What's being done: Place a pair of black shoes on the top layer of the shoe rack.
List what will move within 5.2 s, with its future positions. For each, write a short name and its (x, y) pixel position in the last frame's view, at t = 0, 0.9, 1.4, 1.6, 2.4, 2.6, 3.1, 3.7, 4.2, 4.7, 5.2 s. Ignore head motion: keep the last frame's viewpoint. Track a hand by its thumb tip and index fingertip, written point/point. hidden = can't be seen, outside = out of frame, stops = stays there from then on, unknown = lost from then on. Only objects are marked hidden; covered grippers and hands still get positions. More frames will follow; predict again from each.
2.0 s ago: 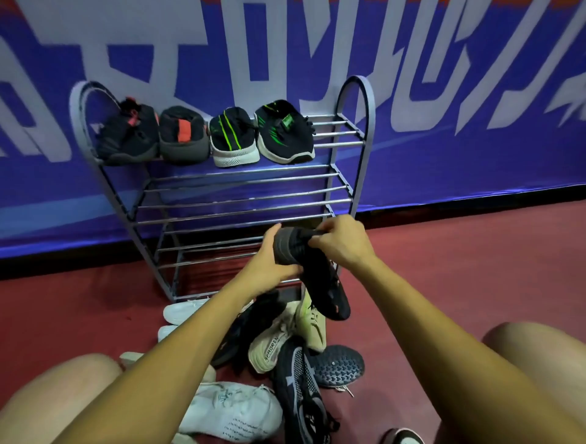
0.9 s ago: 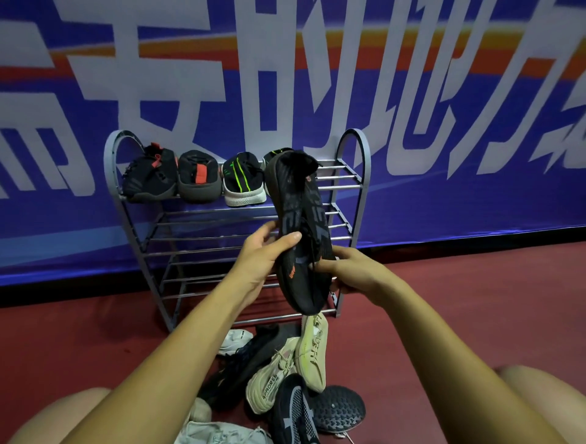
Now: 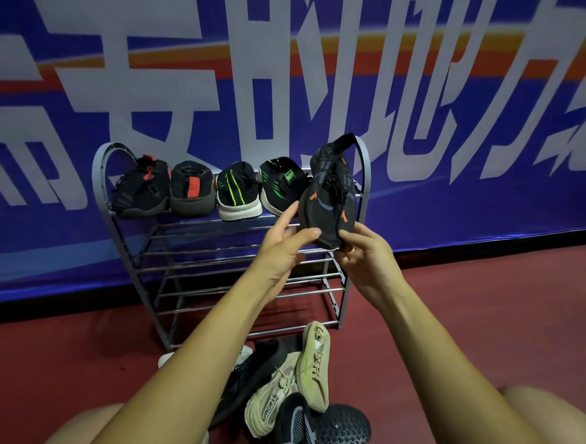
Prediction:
black shoe with small orange marks: (329, 195) (323, 183) (322, 177) (323, 179) (319, 175) stops
black shoe with small orange marks: (247, 375) (247, 375) (247, 375) (247, 375) (247, 375) (247, 375) (247, 375) (258, 373) (259, 351) (262, 294) (282, 247)
left hand: (319, 234)/(307, 202) (342, 217)/(310, 184) (336, 201)/(305, 183) (334, 206)/(308, 185) (273, 291)/(269, 276) (262, 312)/(260, 301) (242, 368)/(238, 356) (244, 383)/(242, 377) (250, 349)/(247, 345) (253, 296)/(251, 289) (247, 246)/(252, 237)
right hand: (336, 236)/(330, 223) (342, 210)/(343, 209) (344, 196)/(342, 200) (345, 199)/(342, 204) (290, 280)/(291, 286) (280, 300)/(282, 306) (270, 351)/(277, 354) (268, 357)/(272, 365) (273, 335)/(278, 346) (311, 259)/(314, 273) (321, 219)/(315, 244)

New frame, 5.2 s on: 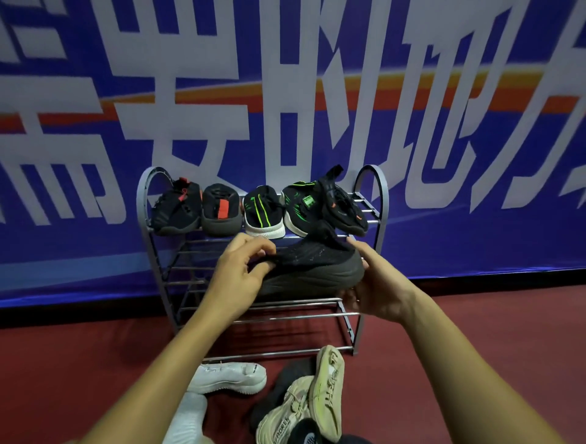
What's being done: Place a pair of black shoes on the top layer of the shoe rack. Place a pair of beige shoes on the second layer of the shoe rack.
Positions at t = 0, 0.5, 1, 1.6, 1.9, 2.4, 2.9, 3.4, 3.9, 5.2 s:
black shoe with small orange marks: (302, 268) (343, 201) (365, 202) (371, 199) (371, 200) (368, 214) stops
beige sneaker with lettered strap: (286, 414) (286, 414) (286, 414) (286, 414) (286, 414) (286, 414) (286, 414) (286, 414) (284, 410) (237, 313)
left hand: (271, 265)/(276, 258) (349, 199)/(327, 195) (385, 227)/(367, 215) (370, 220)/(356, 198) (362, 223)/(359, 208) (321, 286)/(325, 272) (284, 360)/(288, 347) (276, 396)/(275, 384) (276, 425)/(273, 415) (200, 323)/(208, 324)
right hand: (340, 244)/(334, 267) (378, 210)/(369, 218) (387, 211)/(379, 216) (378, 217)/(384, 216) (377, 233)/(378, 232) (339, 274)/(341, 271) (304, 354)/(310, 353) (299, 409)/(307, 402) (290, 412)/(291, 414) (246, 323)/(247, 334)

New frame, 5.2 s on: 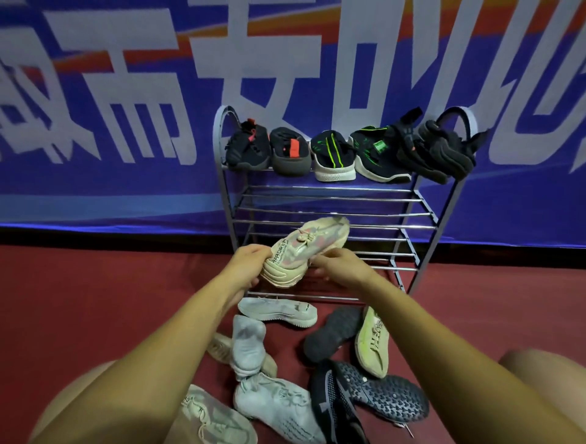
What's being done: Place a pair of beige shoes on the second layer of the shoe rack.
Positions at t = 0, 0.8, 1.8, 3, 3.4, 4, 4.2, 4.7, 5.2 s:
beige sneaker with lettered strap: (305, 249) (263, 212) (252, 203) stops
beige sneaker with lettered strap: (212, 419) (212, 419) (212, 419) (212, 419) (211, 415) (212, 416) (200, 399) (235, 328) (308, 272)
left hand: (271, 253)/(278, 256) (256, 225)/(258, 221) (253, 223)/(240, 211) (192, 370)/(191, 363) (176, 405)/(174, 391) (179, 397)/(176, 382) (176, 379)/(177, 363) (225, 297)/(224, 271) (308, 290)/(304, 286)
right hand: (314, 259)/(313, 269) (270, 242)/(266, 218) (248, 226)/(261, 214) (204, 366)/(204, 364) (185, 388)/(188, 382) (194, 389)/(201, 375) (194, 374)/(201, 366) (243, 300)/(250, 300) (321, 244)/(326, 256)

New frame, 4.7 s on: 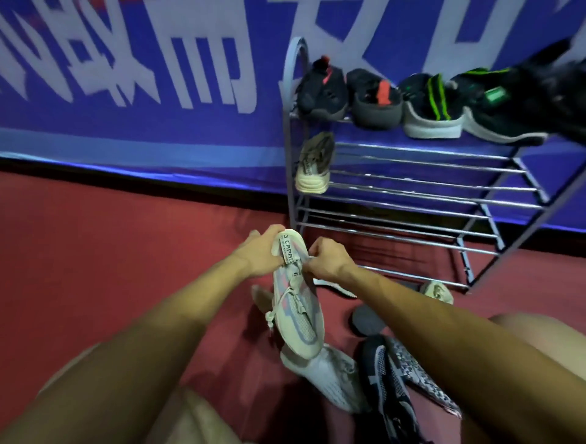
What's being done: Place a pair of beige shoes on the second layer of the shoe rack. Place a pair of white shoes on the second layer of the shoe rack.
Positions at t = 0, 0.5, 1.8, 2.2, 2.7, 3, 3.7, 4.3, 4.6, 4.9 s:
beige sneaker with lettered strap: (296, 293) (393, 248) (362, 176) (355, 166) stops
white knit sneaker: (299, 302) (299, 302) (299, 302) (299, 302) (299, 302) (299, 302) (300, 303) (299, 304) (314, 291) (354, 280)
left hand: (287, 260)/(285, 232) (385, 267)/(378, 261) (353, 204)/(345, 189) (360, 191)/(342, 186) (358, 191)/(347, 184) (337, 227)/(329, 215) (293, 300)/(287, 292) (294, 302)/(292, 293) (308, 281)/(310, 284) (355, 246)/(353, 257)
right hand: (305, 265)/(311, 266) (407, 216)/(410, 230) (380, 201)/(382, 199) (365, 187)/(366, 185) (363, 202)/(366, 196) (358, 227)/(359, 225) (321, 298)/(330, 304) (307, 313)/(311, 320) (321, 288)/(330, 297) (367, 248)/(370, 274)

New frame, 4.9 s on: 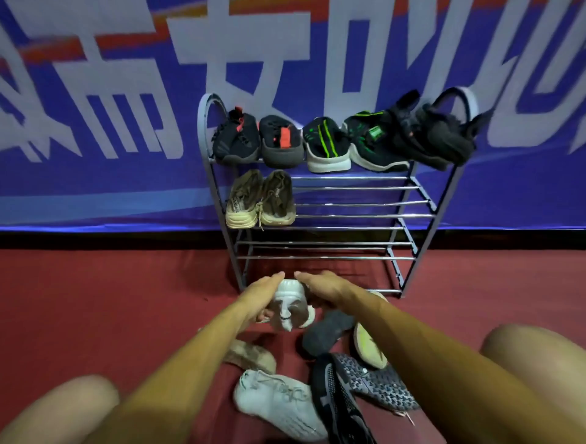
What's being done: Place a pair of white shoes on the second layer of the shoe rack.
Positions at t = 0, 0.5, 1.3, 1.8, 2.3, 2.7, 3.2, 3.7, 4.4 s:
white knit sneaker: (289, 305) (360, 274) (318, 251) (323, 225) (321, 208) (318, 208) stops
left hand: (282, 273)/(284, 283) (342, 274)/(341, 251) (303, 261)/(306, 247) (308, 237)/(310, 231) (310, 213)/(310, 213) (320, 229)/(315, 218) (318, 233)/(305, 203) (321, 228)/(304, 203) (318, 237)/(303, 210)
right hand: (293, 273)/(300, 296) (364, 268)/(363, 257) (341, 206)/(337, 221) (344, 187)/(347, 199) (331, 224)/(336, 228) (330, 232)/(332, 230) (330, 225)/(332, 212) (328, 222)/(330, 212) (327, 223)/(327, 224)

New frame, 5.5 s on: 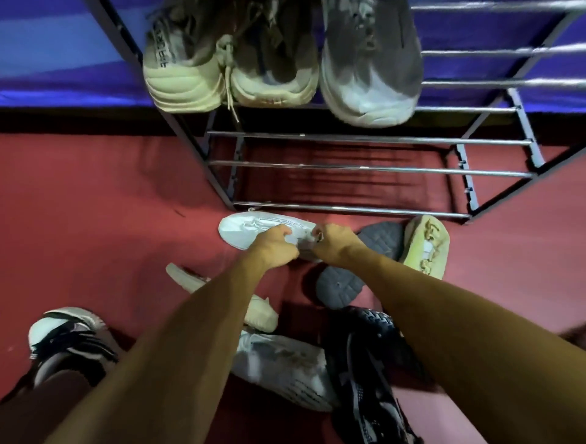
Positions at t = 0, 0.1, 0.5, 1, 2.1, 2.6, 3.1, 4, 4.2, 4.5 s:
white knit sneaker: (273, 233) (272, 232) (274, 233) (296, 261) (505, 385) outside hidden outside outside outside
left hand: (295, 252)/(291, 229) (292, 247)/(286, 224) (279, 246)/(285, 236) (275, 247)/(281, 242) (409, 222)/(444, 224) (531, 231)/(584, 205) (545, 98)/(444, 146) (555, 184)/(529, 223) (538, 178)/(562, 199) (523, 196)/(497, 192)
right hand: (302, 244)/(314, 236) (307, 241)/(314, 231) (307, 241)/(317, 239) (323, 244)/(328, 238) (425, 286)/(413, 264) (565, 274)/(505, 239) outside outside outside (581, 177)/outside

